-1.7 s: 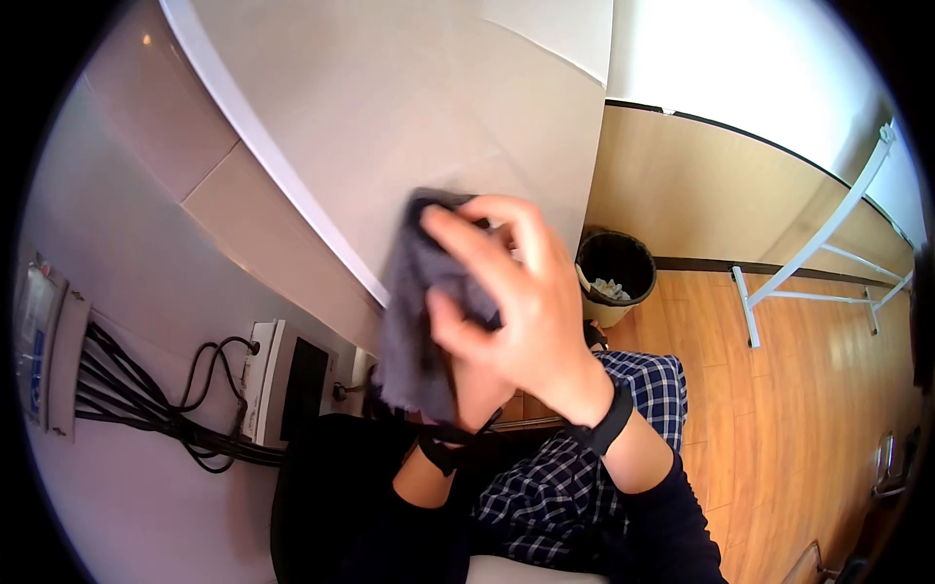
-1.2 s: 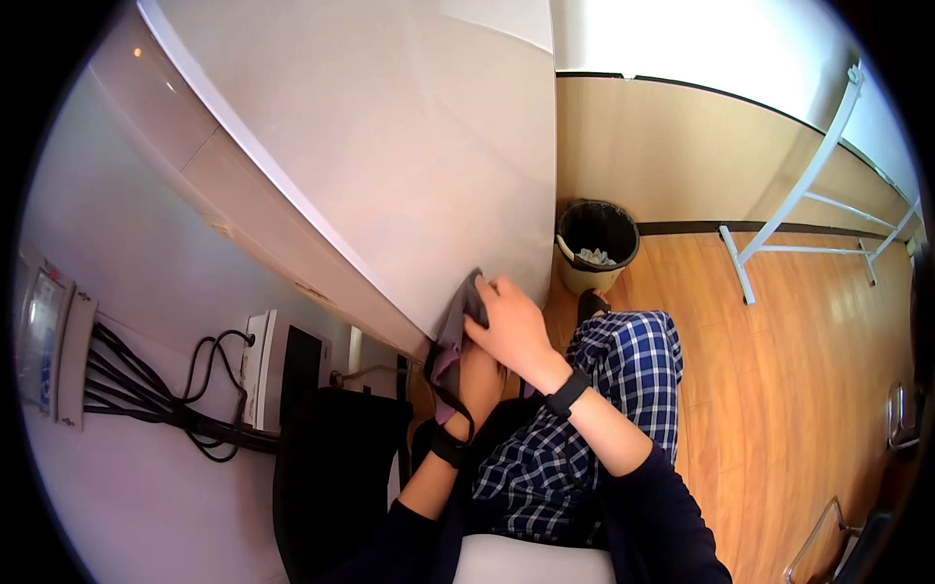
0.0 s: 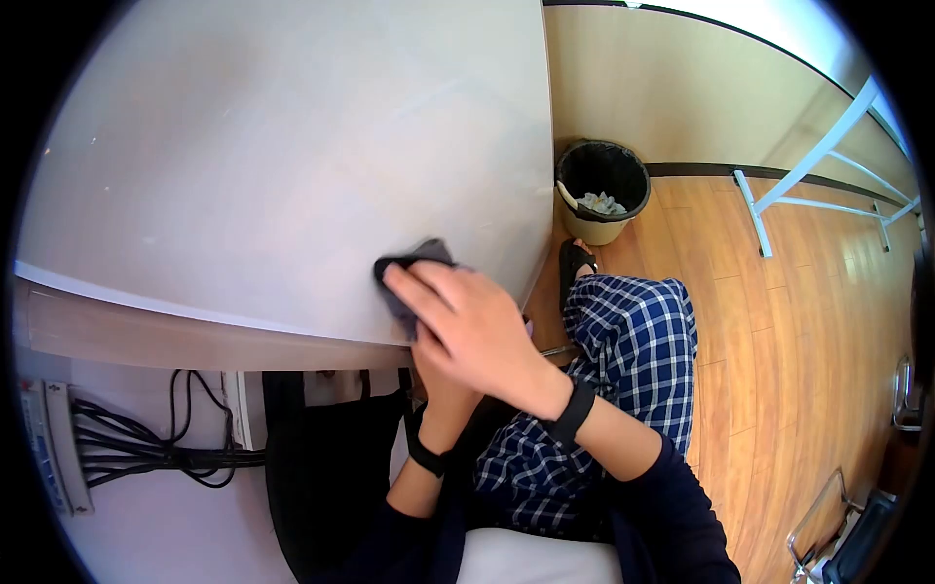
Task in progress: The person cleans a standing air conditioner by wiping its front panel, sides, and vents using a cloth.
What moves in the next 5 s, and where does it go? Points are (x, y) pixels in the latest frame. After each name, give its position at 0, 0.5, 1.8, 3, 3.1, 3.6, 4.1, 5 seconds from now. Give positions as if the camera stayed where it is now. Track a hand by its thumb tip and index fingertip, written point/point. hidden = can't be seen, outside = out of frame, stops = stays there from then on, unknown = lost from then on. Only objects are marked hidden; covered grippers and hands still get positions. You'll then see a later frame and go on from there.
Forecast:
gray and purple cleaning cloth: (421, 280) (454, 295) (470, 297) (475, 324) (477, 325) (385, 393) (435, 374) (416, 393)
left hand: (488, 331)/(466, 301) (479, 335)/(468, 312) (486, 337)/(476, 310) (488, 378)/(492, 367) (486, 395)/(487, 380) (439, 404)/(419, 387) (465, 378)/(455, 355) (419, 397)/(407, 381)
right hand: (430, 320)/(394, 272) (428, 357)/(394, 305) (462, 346)/(434, 309) (467, 347)/(477, 300) (465, 349)/(479, 305) (369, 394)/(360, 361) (420, 372)/(417, 360) (405, 378)/(409, 373)

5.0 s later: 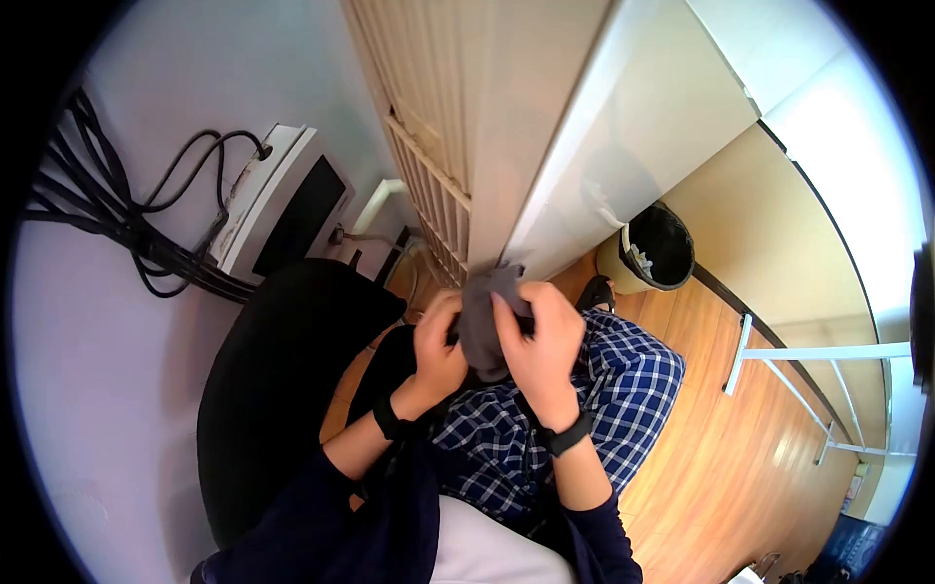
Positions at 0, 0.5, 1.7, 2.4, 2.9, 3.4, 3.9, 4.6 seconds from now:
gray and purple cleaning cloth: (491, 317) (487, 330) (461, 329) (482, 371) (524, 370) (508, 388) (491, 283) (489, 271)
left hand: (481, 322)/(477, 300) (446, 280)/(444, 260) (436, 256)/(421, 232) (455, 322)/(443, 313) (510, 372)/(478, 360) (483, 369)/(477, 353) (470, 252)/(445, 238) (469, 245)/(443, 234)
right hand: (499, 297)/(514, 295) (514, 370)/(527, 370) (485, 419)/(493, 409) (512, 418)/(508, 400) (495, 427)/(543, 351) (498, 384)/(521, 360) (479, 279)/(510, 264) (477, 287)/(508, 268)

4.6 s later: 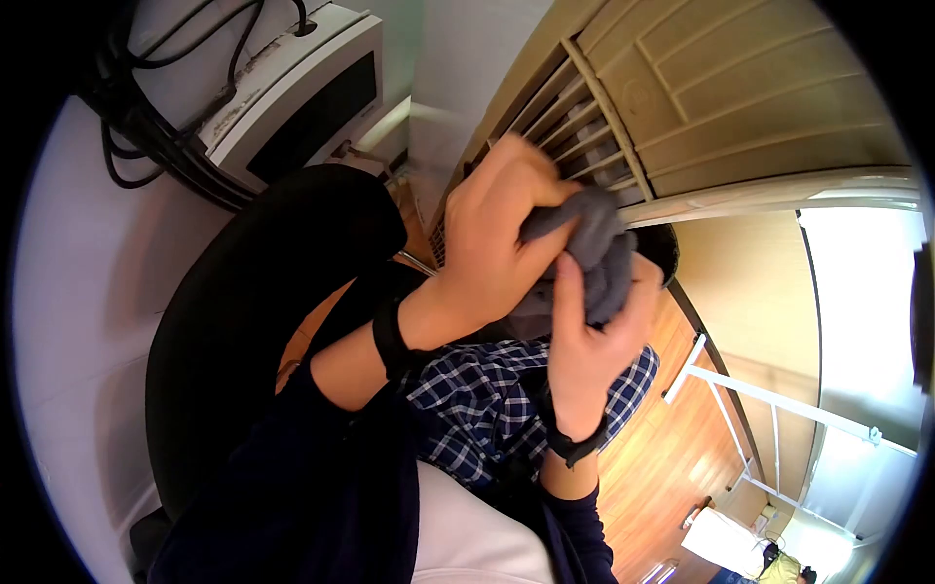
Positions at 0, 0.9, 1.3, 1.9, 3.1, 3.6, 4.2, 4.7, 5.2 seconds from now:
gray and purple cleaning cloth: (587, 251) (585, 278) (535, 289) (575, 304) (572, 301) (559, 309) (554, 296) (505, 258) (499, 241)
left hand: (578, 216)/(568, 197) (575, 214)/(578, 201) (527, 228)/(527, 217) (579, 240)/(584, 230) (564, 268)/(573, 254) (551, 281)/(557, 265) (545, 267)/(556, 250) (474, 160)/(476, 133) (483, 149)/(472, 137)
right hand: (558, 260)/(597, 251) (548, 290)/(578, 286) (530, 297)/(555, 290) (565, 333)/(592, 333) (536, 321)/(559, 307) (527, 325)/(547, 308) (515, 314)/(534, 299) (525, 311)/(550, 295) (507, 296)/(544, 266)

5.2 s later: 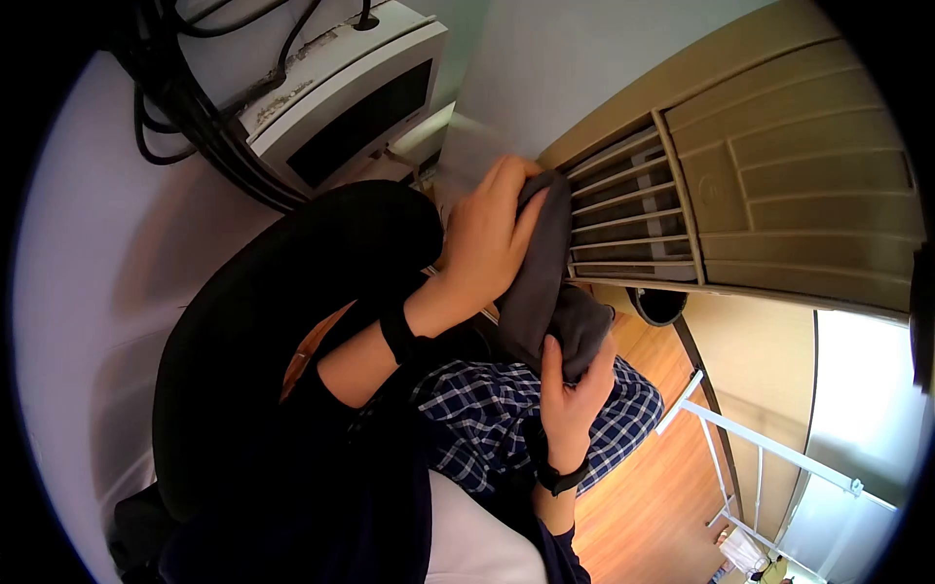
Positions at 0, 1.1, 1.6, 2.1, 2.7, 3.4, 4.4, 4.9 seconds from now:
gray and purple cleaning cloth: (549, 285) (568, 303) (591, 284) (570, 299) (571, 383) (590, 429) (575, 416) (575, 356)
left hand: (548, 190)/(539, 176) (595, 161)/(588, 147) (608, 153)/(606, 136) (584, 177)/(570, 160) (559, 304)/(549, 291) (595, 415)/(608, 399) (555, 378)/(574, 367) (541, 381)/(540, 322)
right hand: (547, 337)/(586, 313) (547, 376)/(598, 344) (569, 364)/(619, 335) (558, 371)/(604, 338) (568, 421)/(597, 403) (597, 418)/(621, 408) (583, 434)/(611, 423) (564, 395)/(600, 380)

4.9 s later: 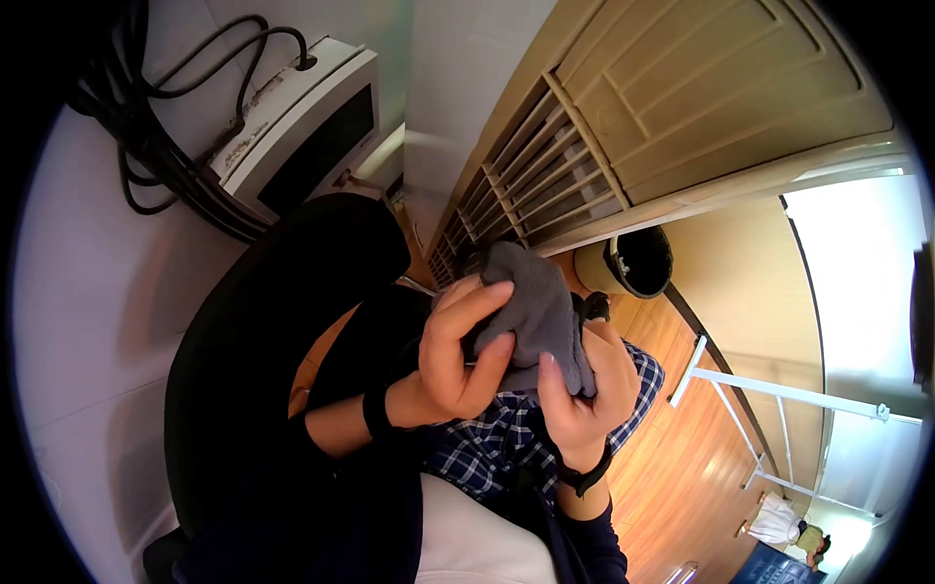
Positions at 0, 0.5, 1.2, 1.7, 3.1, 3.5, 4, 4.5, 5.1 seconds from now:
gray and purple cleaning cloth: (533, 314) (539, 250) (507, 275) (567, 237) (517, 290) (568, 267) (540, 296) (514, 304) (553, 283)
left hand: (509, 347)/(491, 287) (522, 259)/(533, 204) (489, 262)/(509, 230) (544, 221)/(541, 141) (492, 258)/(513, 220) (529, 209)/(558, 150) (509, 251)/(536, 221) (501, 263)/(533, 240) (530, 248)/(567, 211)
right hand: (533, 355)/(561, 331) (541, 288)/(558, 266) (504, 304)/(515, 281) (548, 294)/(580, 265) (512, 334)/(530, 306) (545, 339)/(569, 307) (530, 345)/(546, 319) (513, 344)/(523, 320) (534, 335)/(553, 313)

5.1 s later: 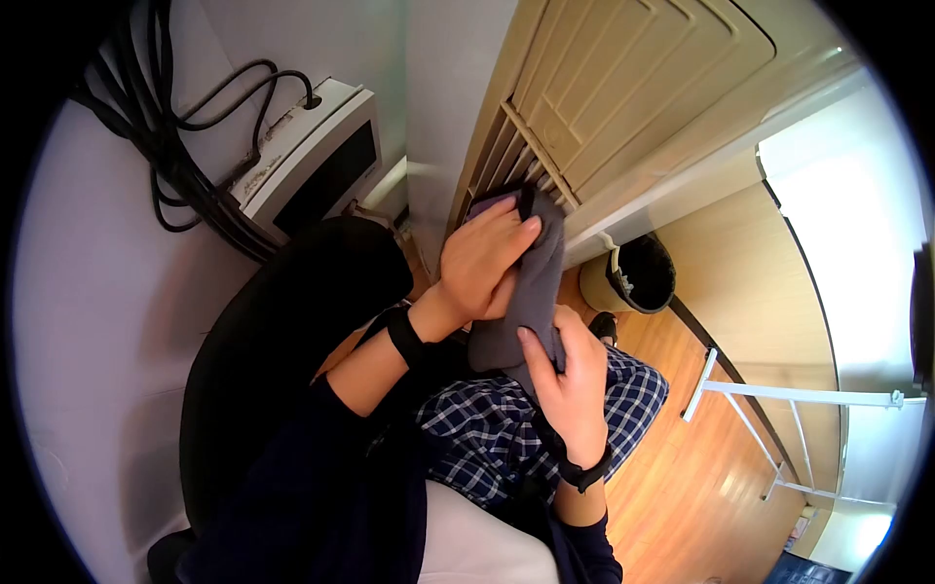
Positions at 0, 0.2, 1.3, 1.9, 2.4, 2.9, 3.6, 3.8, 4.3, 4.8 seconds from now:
gray and purple cleaning cloth: (532, 285) (493, 320) (571, 233) (684, 236) (721, 220) (704, 215) (632, 142) (610, 153) (569, 235) (535, 303)
beige embossed air conditioner cover panel: (628, 80) (628, 80) (628, 80) (627, 6) outside outside (657, 32) (647, 32) (614, 55) (602, 52)
left hand: (511, 256)/(534, 217) (481, 293)/(495, 256) (607, 243)/(601, 151) (705, 205)/(707, 66) (709, 164)/(739, 24) (706, 173)/(756, 60) (620, 66)/outside (599, 97)/outside (574, 203)/(574, 135) (548, 260)/(554, 186)
right hand: (518, 334)/(534, 313) (490, 355)/(502, 334) (538, 348)/(574, 301) (603, 370)/(678, 350) (635, 359)/(717, 337) (617, 349)/(690, 324) (574, 302)/(638, 238) (567, 311)/(623, 251) (537, 362)/(564, 321) (513, 423)/(522, 412)

